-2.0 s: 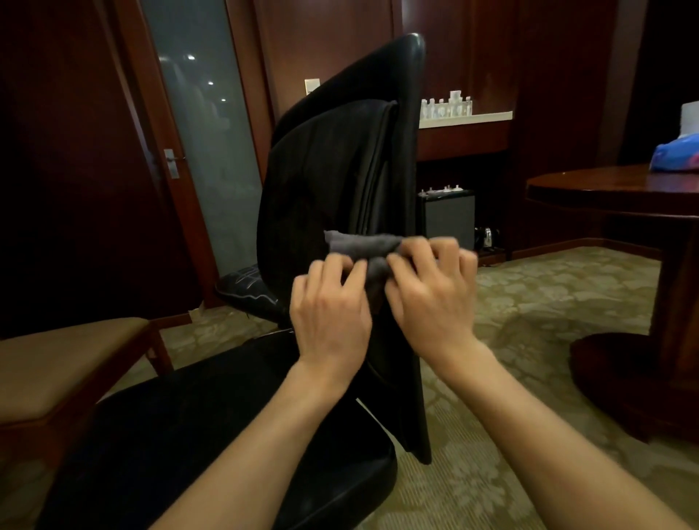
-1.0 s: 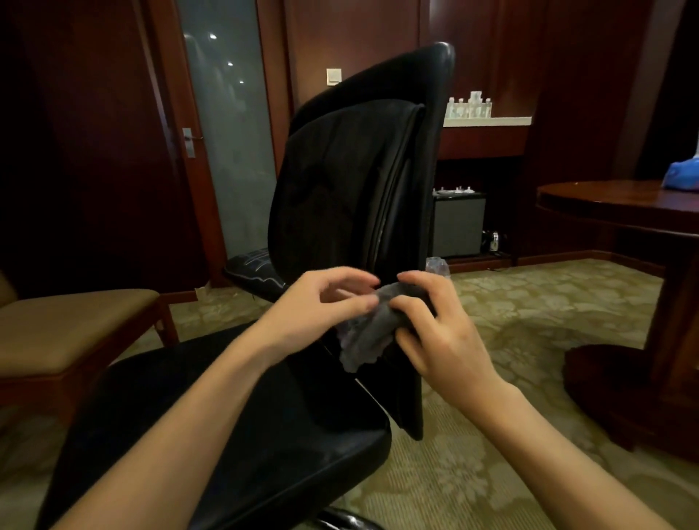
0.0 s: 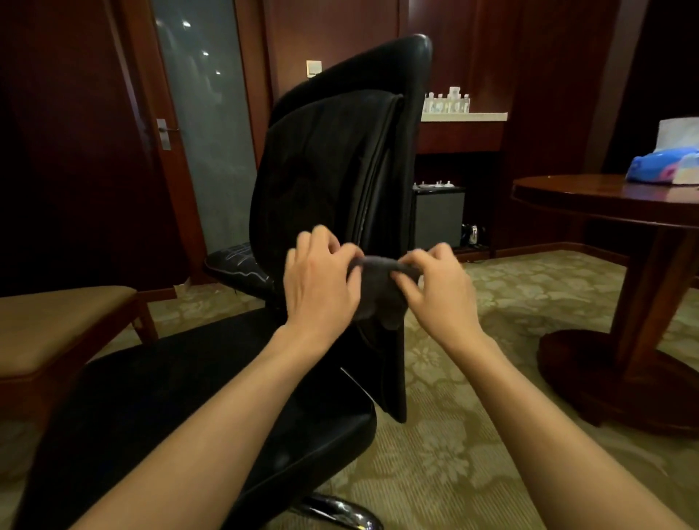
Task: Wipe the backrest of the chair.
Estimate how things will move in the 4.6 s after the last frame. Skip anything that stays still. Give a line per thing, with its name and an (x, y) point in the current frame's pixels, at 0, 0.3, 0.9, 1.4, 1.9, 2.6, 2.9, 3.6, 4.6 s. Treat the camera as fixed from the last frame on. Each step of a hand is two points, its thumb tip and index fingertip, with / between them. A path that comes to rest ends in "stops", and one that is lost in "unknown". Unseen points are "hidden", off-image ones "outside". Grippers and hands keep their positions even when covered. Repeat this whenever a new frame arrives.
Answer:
gray cleaning cloth: (379, 286) (378, 228) (376, 222) (373, 233) (375, 326) (387, 337) (356, 272) (372, 223) (387, 299)
left hand: (357, 264)/(356, 258) (363, 208)/(360, 199) (352, 243)/(355, 225) (351, 242)/(349, 236) (359, 330)/(357, 328) (376, 345)/(373, 337) (341, 274)/(344, 265) (359, 220)/(361, 213) (375, 296)/(371, 292)
right hand: (394, 269)/(400, 262) (392, 212)/(404, 198) (388, 234)/(389, 235) (392, 249)/(394, 237) (380, 342)/(385, 335) (385, 356)/(393, 349) (359, 294)/(368, 284) (371, 240)/(377, 240) (388, 310)/(396, 311)

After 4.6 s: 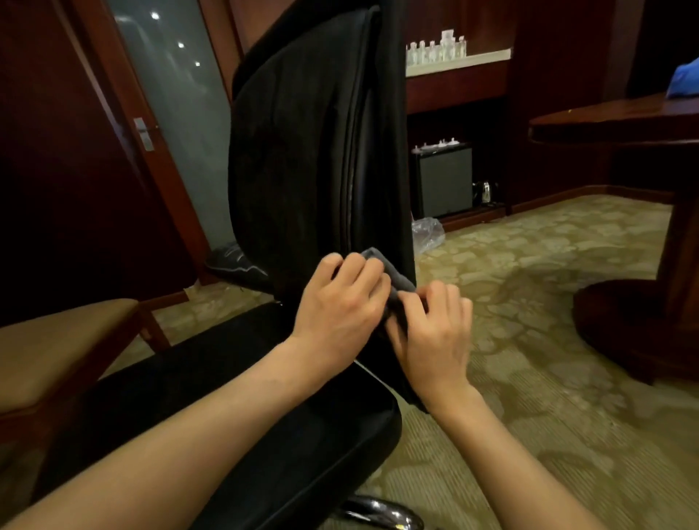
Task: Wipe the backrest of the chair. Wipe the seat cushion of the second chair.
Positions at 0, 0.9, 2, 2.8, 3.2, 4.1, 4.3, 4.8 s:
gray cleaning cloth: (394, 286) (398, 333) (338, 195) (292, 6) outside (395, 68) (379, 85) (360, 158)
left hand: (377, 286)/(373, 280) (380, 340)/(378, 327) (320, 208)/(325, 206) outside/(281, 36) outside (374, 62)/(371, 66) (359, 83)/(359, 86) (349, 158)/(348, 160)
right hand: (398, 299)/(408, 299) (416, 325)/(418, 312) (355, 213)/(359, 209) outside outside (404, 58)/(405, 67) (388, 78)/(385, 82) (369, 157)/(372, 157)

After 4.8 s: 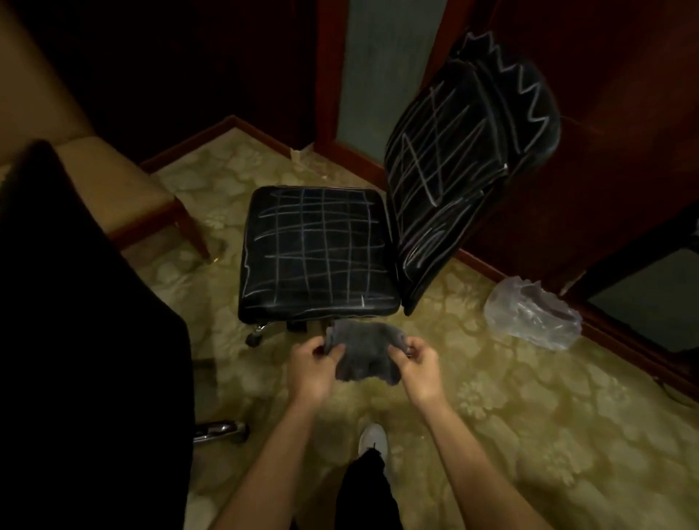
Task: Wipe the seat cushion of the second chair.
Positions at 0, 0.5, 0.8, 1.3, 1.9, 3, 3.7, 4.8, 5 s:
gray cleaning cloth: (366, 351) (372, 323) (370, 313) (371, 311) (371, 311) (340, 314) (284, 318) (331, 309) (313, 308)
black office chair with white chalk marks: (371, 224) (371, 224) (371, 224) (371, 224) (371, 224) (356, 236) stops
left hand: (342, 344)/(340, 343) (359, 320)/(358, 322) (357, 316)/(354, 315) (363, 320)/(358, 309) (366, 315)/(369, 323) (333, 316)/(336, 324) (275, 323)/(279, 328) (320, 311)/(319, 321) (302, 310)/(303, 315)
right hand: (389, 353)/(393, 358) (391, 325)/(390, 325) (386, 314)/(386, 315) (378, 318)/(392, 311) (384, 312)/(385, 318) (353, 316)/(356, 315) (295, 321)/(300, 323) (343, 312)/(345, 314) (324, 312)/(328, 314)

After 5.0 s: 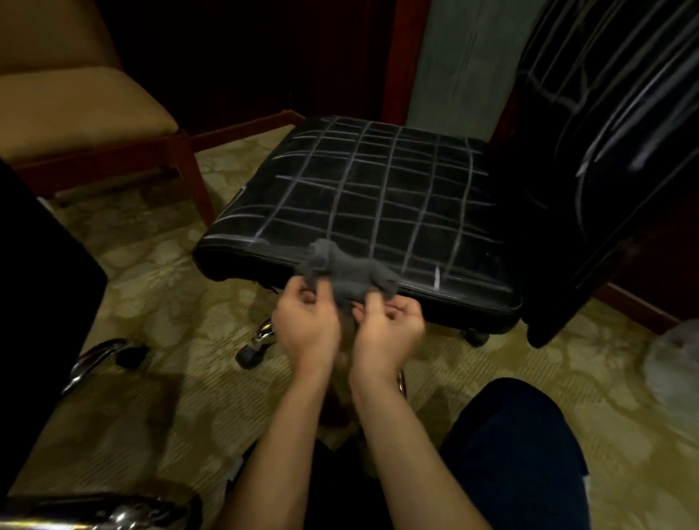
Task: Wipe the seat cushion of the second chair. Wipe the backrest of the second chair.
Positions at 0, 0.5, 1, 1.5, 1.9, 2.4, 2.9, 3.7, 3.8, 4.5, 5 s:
gray cleaning cloth: (347, 275) (451, 325) (278, 263) (454, 316) (375, 301) (433, 319) (356, 297) (398, 354) (400, 349) (334, 309) (316, 289)
black office chair with white chalk marks: (431, 208) (440, 210) (431, 205) (449, 208) (445, 214) (446, 211) (430, 205) (489, 188) (473, 183) (477, 133) (482, 98)
left hand: (323, 274)/(325, 288) (424, 330)/(428, 321) (256, 267)/(261, 263) (425, 316)/(426, 325) (350, 301)/(357, 305) (402, 318)/(408, 328) (330, 294)/(337, 301) (371, 362)/(373, 356) (373, 358)/(371, 355) (309, 317)/(301, 310) (285, 293)/(280, 298)
right hand: (370, 291)/(378, 296) (482, 341)/(488, 347) (300, 281)/(307, 285) (478, 332)/(485, 334) (399, 325)/(405, 326) (458, 340)/(463, 338) (375, 329)/(383, 329) (430, 361)/(434, 352) (434, 353)/(440, 345) (366, 309)/(377, 316) (355, 297)/(359, 302)

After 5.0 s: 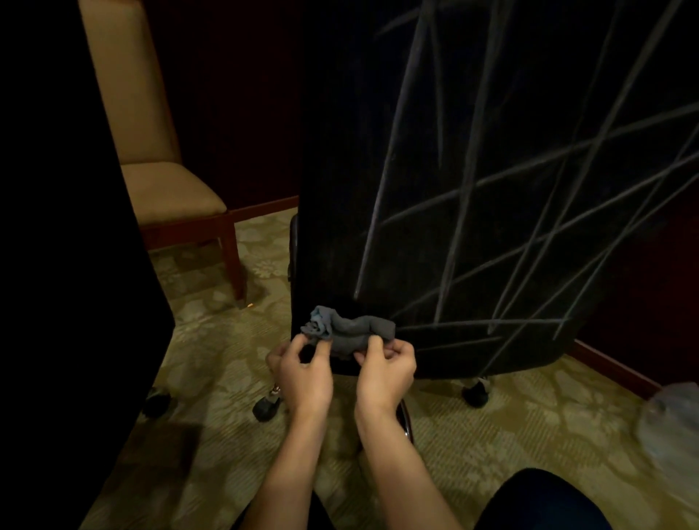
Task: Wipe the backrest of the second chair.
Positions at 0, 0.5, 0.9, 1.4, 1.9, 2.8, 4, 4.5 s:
gray cleaning cloth: (348, 330) (339, 305) (336, 253) (340, 363) (337, 339) (346, 343) (387, 338) (399, 301)
black office chair with white chalk marks: (459, 208) (459, 194) (453, 189) (433, 224) (420, 230) (426, 235) (463, 198) (463, 198)
left hand: (325, 333)/(322, 335) (314, 311)/(317, 317) (312, 255)/(308, 260) (324, 379)/(316, 379) (315, 347)/(319, 346) (338, 347)/(308, 334) (358, 322)/(354, 310) (382, 309)/(356, 284)
right hand: (377, 337)/(381, 340) (365, 307)/(374, 315) (365, 254)/(373, 261) (358, 367)/(369, 367) (360, 346)/(368, 347) (374, 349)/(379, 352) (427, 328)/(422, 340) (410, 317)/(435, 301)

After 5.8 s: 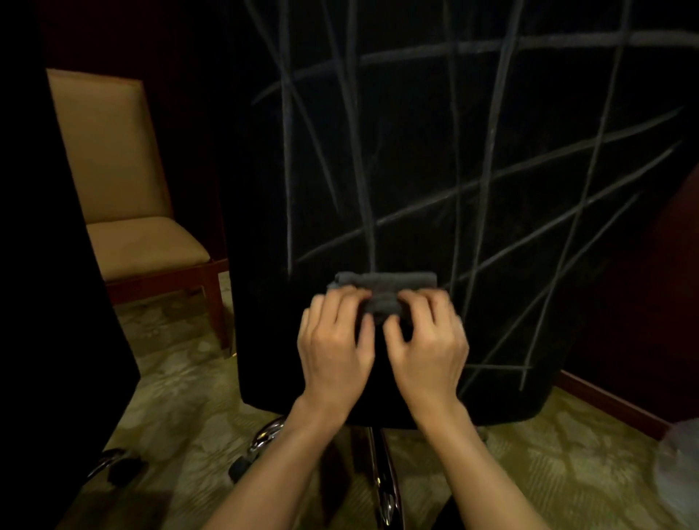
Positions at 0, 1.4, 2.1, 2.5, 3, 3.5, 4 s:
gray cleaning cloth: (382, 293) (310, 242) (262, 124) (284, 7) (330, 7) (358, 61) (371, 86)
left hand: (365, 315)/(363, 297) (292, 263)/(291, 244) (249, 147)/(239, 125) (256, 46)/(243, 0) (300, 38)/outside (332, 89)/(324, 63) (345, 118)/(343, 90)
right hand: (393, 316)/(401, 297) (315, 261)/(330, 246) (274, 148)/(289, 125) (297, 42)/(312, 4) (339, 39)/(357, 13) (365, 82)/(383, 68) (382, 103)/(398, 90)

